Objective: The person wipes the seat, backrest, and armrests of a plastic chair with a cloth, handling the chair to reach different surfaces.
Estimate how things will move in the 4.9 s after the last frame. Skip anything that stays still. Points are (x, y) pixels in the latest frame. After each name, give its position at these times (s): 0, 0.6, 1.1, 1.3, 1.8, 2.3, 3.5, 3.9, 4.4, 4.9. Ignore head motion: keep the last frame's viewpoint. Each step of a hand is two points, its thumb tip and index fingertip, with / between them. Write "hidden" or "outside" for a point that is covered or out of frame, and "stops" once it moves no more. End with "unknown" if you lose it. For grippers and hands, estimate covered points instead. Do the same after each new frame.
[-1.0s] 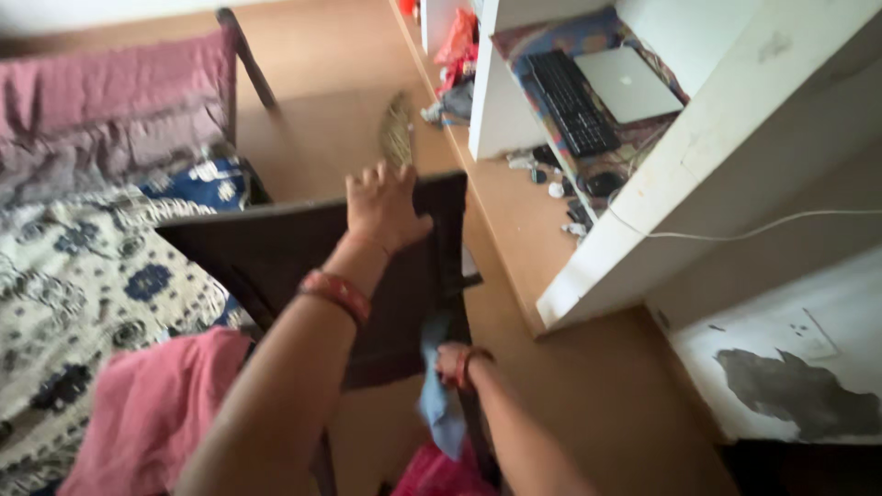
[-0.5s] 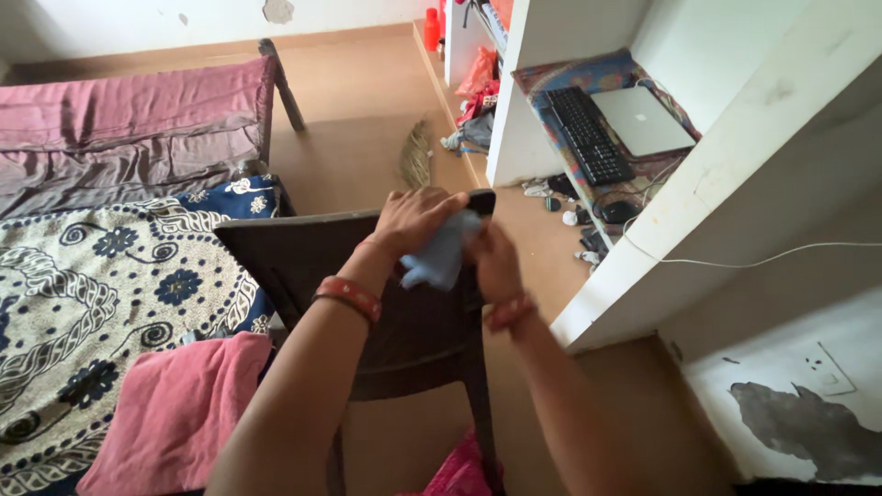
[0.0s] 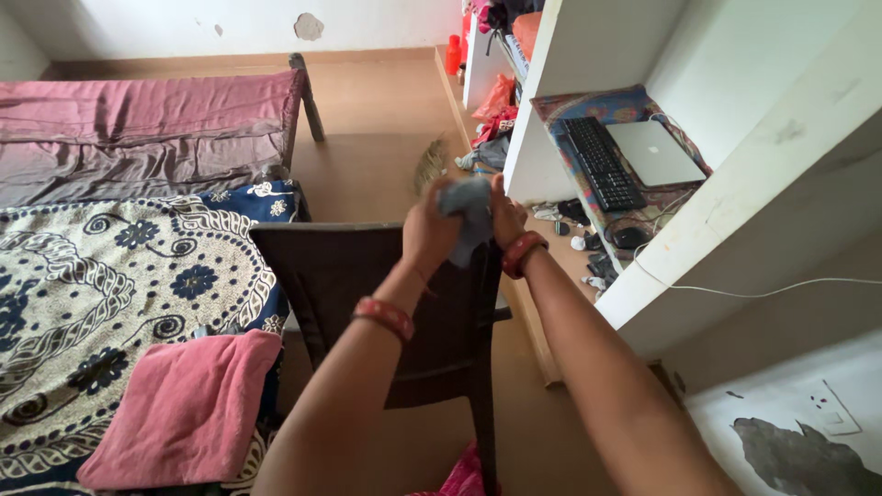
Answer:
dark brown plastic chair: (393, 310) (387, 315) (392, 307) (383, 303) (364, 296) (365, 298) (354, 304) stops
light blue cloth: (469, 214) (442, 267) (306, 263) (304, 287) (304, 274) (299, 248) (303, 312) (284, 320) (315, 325) (308, 311)
left hand: (456, 218)/(449, 191) (447, 282)/(456, 263) (302, 279)/(290, 256) (308, 303)/(295, 283) (317, 299)/(291, 271) (327, 259)/(295, 244) (303, 320)/(296, 305) (292, 334)/(283, 327) (318, 334)/(302, 322) (301, 324)/(295, 317)
right hand: (505, 176)/(477, 197) (467, 218)/(466, 221) (419, 215)/(430, 225) (362, 220)/(376, 228) (356, 216)/(375, 224) (358, 214)/(375, 220) (348, 224)/(375, 230) stops

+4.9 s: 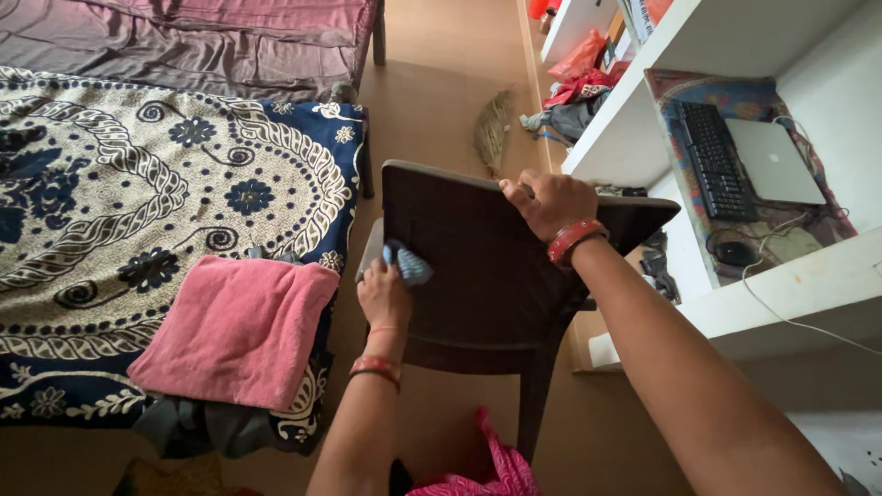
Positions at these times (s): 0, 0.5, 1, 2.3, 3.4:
dark brown plastic chair: (489, 270) (490, 272) (489, 271) (483, 267) (517, 282)
light blue cloth: (407, 263) (401, 268) (388, 291) (407, 284) (543, 301)
left hand: (399, 276)/(392, 267) (404, 275)/(390, 266) (386, 308)/(376, 307) (401, 299)/(390, 275) (538, 295)/(537, 284)
right hand: (502, 185)/(524, 193) (501, 186)/(524, 188) (502, 183)/(525, 190) (501, 182)/(525, 190) (594, 231)/(585, 236)

